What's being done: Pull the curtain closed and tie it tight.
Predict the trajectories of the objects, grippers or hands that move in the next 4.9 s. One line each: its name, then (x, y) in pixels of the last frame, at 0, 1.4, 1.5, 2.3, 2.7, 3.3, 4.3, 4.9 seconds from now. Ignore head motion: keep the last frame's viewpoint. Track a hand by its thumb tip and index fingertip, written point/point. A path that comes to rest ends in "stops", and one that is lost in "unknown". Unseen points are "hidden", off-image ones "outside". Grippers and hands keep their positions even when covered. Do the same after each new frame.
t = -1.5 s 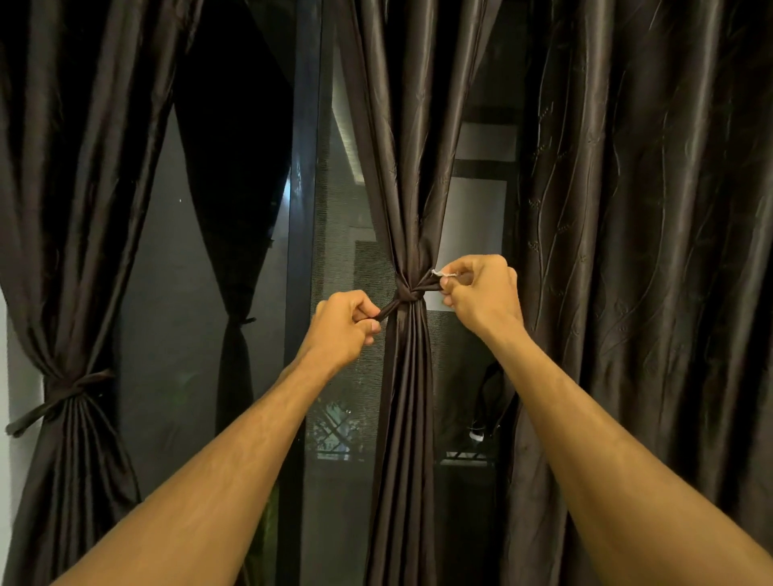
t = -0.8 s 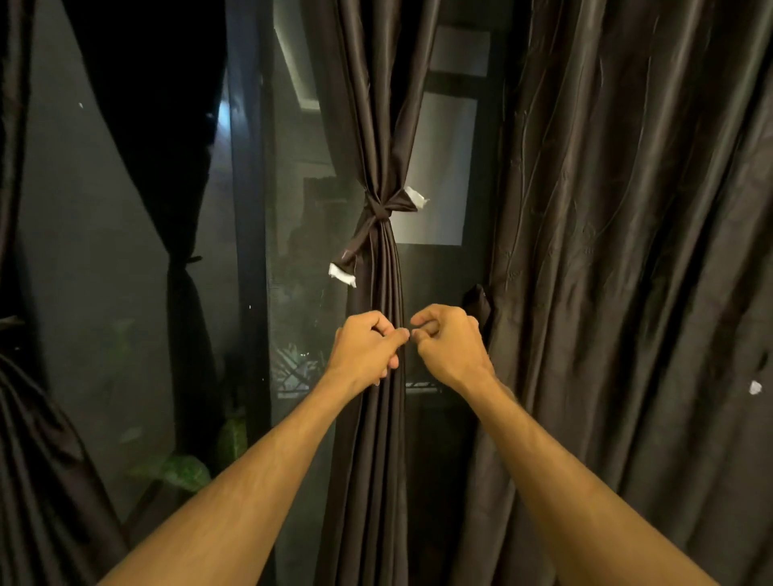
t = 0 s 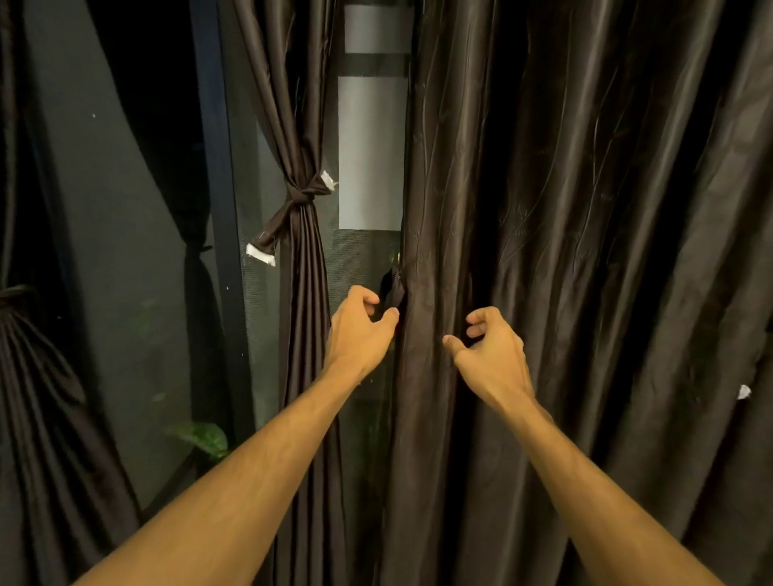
dark brown curtain: (568, 278) (571, 241) (574, 241) (584, 244) (578, 244) (602, 244) (606, 246) (602, 254)
brown fabric curtain tie: (393, 288) hidden hidden hidden hidden (454, 346) hidden hidden
left hand: (394, 306)/(380, 302) (454, 265)/(437, 293) (456, 263)/(441, 291) (444, 268)/(432, 283) (448, 269)/(435, 282) (481, 271)/(480, 293) (498, 276)/(491, 293) (503, 279)/(498, 297)
right hand: (444, 335)/(466, 318) (425, 330)/(422, 295) (433, 334)/(434, 282) (532, 291)/(572, 276) (511, 330)/(524, 277) (476, 340)/(488, 275) (486, 337)/(491, 284) (590, 310)/(600, 293)

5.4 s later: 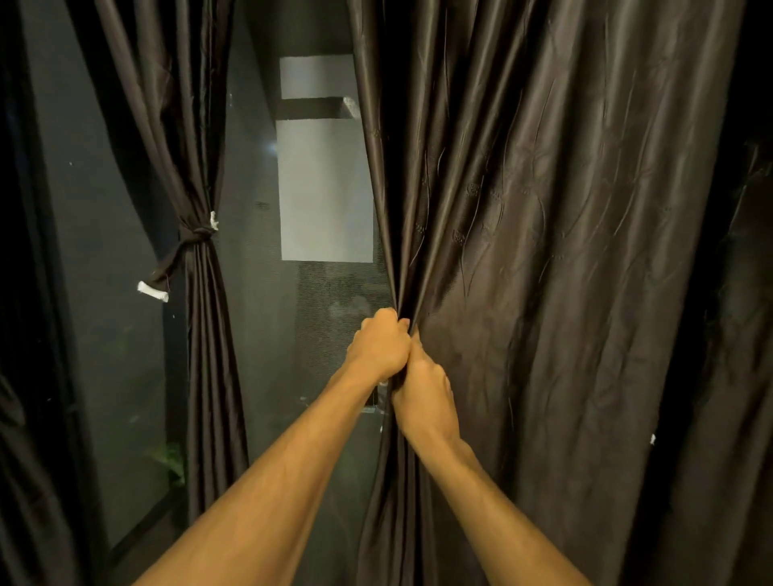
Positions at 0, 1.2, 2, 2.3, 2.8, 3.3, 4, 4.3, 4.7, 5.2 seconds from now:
dark brown curtain: (513, 284) (537, 275) (501, 257) (502, 258) (507, 260) (505, 262) (490, 252) (486, 254) (479, 255) (486, 251)
left hand: (403, 316)/(402, 334) (410, 314)/(405, 330) (454, 319)/(449, 324) (461, 315)/(461, 328) (470, 331)/(462, 330) (465, 315)/(455, 328) (465, 313)/(457, 325) (474, 320)/(466, 323) (484, 315)/(470, 327) (501, 309)/(472, 314)
right hand: (403, 373)/(415, 316) (512, 361)/(552, 341) (464, 371)/(476, 321) (456, 366)/(473, 316) (455, 373)/(471, 326) (473, 369)/(474, 339) (484, 361)/(492, 353) (470, 372)/(489, 328) (453, 385)/(457, 347) (449, 355)/(497, 312)

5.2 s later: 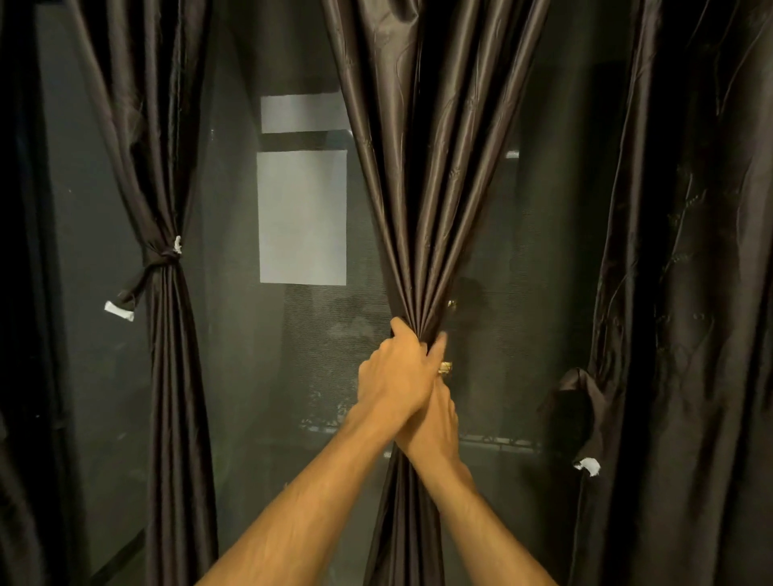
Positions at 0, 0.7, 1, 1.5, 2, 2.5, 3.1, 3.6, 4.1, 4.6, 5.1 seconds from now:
dark brown curtain: (423, 278) (418, 281) (430, 281) (431, 289) (427, 286) (429, 289) stops
brown fabric curtain tie: hidden (376, 412) (404, 399) (393, 399) (447, 351) (415, 387) (418, 392) (419, 389) (410, 384) (419, 374) (419, 371)
left hand: (434, 334)/(409, 339) (460, 326)/(424, 344) (468, 356)/(463, 350) (459, 366)/(461, 363) (442, 370)/(434, 367) (425, 348)/(402, 335) (414, 347)/(420, 351) (415, 355)/(411, 355) (412, 351)/(403, 361) (416, 350)/(414, 366) (416, 358)/(420, 373)
right hand: (386, 379)/(439, 336) (399, 398)/(424, 354) (428, 405)/(440, 346) (447, 372)/(453, 334) (465, 342)/(472, 371) (437, 367)/(418, 374) (440, 365)/(423, 381) (418, 367)/(414, 385) (416, 378)/(421, 372) (409, 393)/(422, 375) (425, 372)/(423, 357)

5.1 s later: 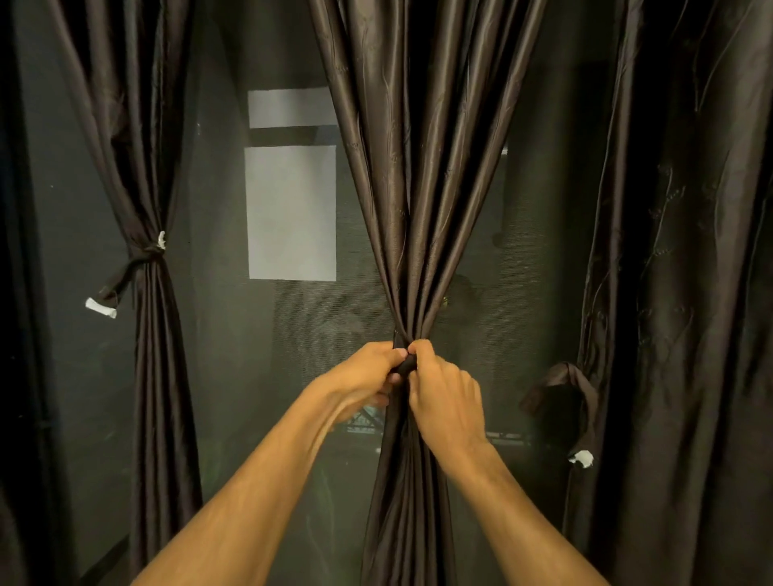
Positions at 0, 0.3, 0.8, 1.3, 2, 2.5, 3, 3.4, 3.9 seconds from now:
left hand: (404, 351)/(408, 365) (404, 358)/(399, 360) (404, 357)/(409, 364) (402, 363)/(407, 358) (397, 365)/(408, 358) (397, 368)/(402, 360) (396, 369)/(398, 365) (382, 378)/(378, 383) (383, 381)/(378, 383)
right hand: (413, 365)/(411, 350) (422, 383)/(426, 376) (420, 380)/(429, 370) (416, 351)/(415, 365) (404, 356)/(408, 365) (407, 354)/(411, 349) (424, 355)/(420, 352) (437, 340)/(427, 332) (434, 339)/(423, 329)

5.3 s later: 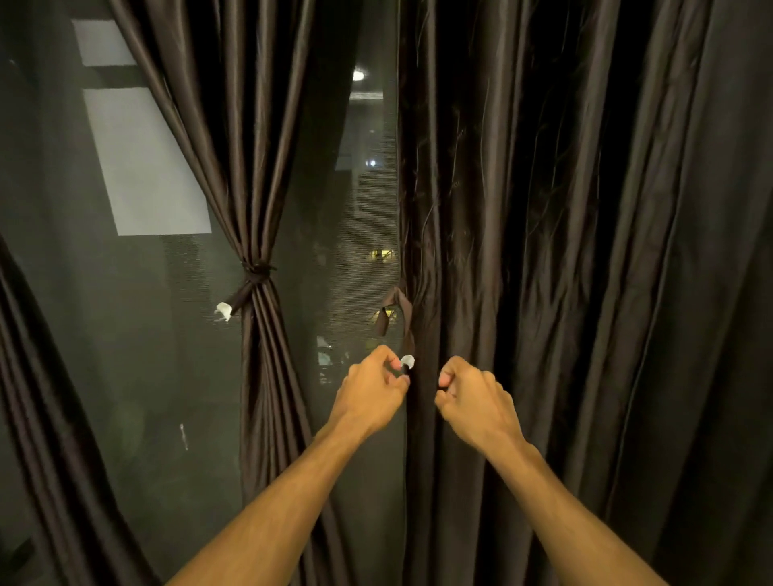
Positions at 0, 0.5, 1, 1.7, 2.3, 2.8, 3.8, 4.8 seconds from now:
dark brown curtain: (525, 284) (525, 284) (526, 224) (593, 218) (616, 216) (622, 219) (639, 216) (666, 218)
brown fabric curtain tie: (397, 308) (397, 308) (409, 356) (434, 365) (445, 357) (447, 356) (473, 353) (480, 357)
left hand: (406, 375)/(400, 371) (410, 298)/(391, 289) (421, 292)/(421, 284) (460, 286)/(440, 295) (458, 292)/(459, 306) (470, 288)/(463, 303) (483, 301)/(498, 300) (494, 291)/(491, 300)
right hand: (442, 387)/(443, 383) (476, 329)/(503, 298) (455, 318)/(457, 279) (443, 324)/(438, 324) (461, 334)/(452, 309) (488, 318)/(483, 302) (493, 335)/(498, 284) (583, 288)/(610, 280)

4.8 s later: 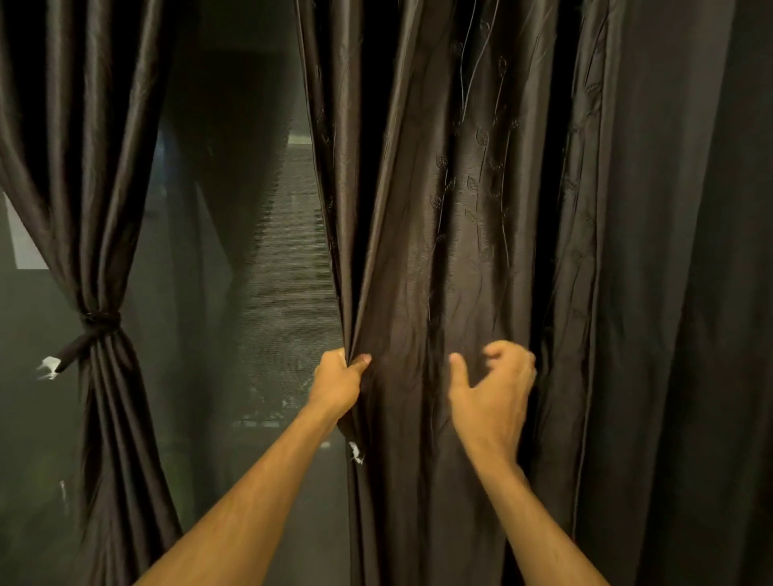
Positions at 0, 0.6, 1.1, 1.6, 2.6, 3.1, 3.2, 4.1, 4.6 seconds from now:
dark brown curtain: (459, 290) (471, 296) (460, 291) (447, 309) (424, 293) (425, 289) (428, 287) (437, 286) (440, 287)
brown fabric curtain tie: (349, 431) (383, 445) (360, 447) (375, 454) (405, 447) (408, 439) (409, 437) (414, 423) (473, 359)
left hand: (369, 353)/(370, 363) (394, 364)/(401, 361) (409, 376)/(405, 378) (384, 369)/(384, 381) (425, 399)/(431, 386) (428, 364)/(425, 370) (438, 363)/(427, 371) (477, 377)/(476, 377) (478, 393)/(469, 358)
right hand: (455, 357)/(485, 349) (429, 401)/(420, 404) (381, 420)/(383, 387) (466, 394)/(500, 375) (417, 419)/(416, 383) (396, 436)/(404, 403) (402, 428)/(414, 384) (480, 393)/(474, 386) (484, 357)/(475, 376)

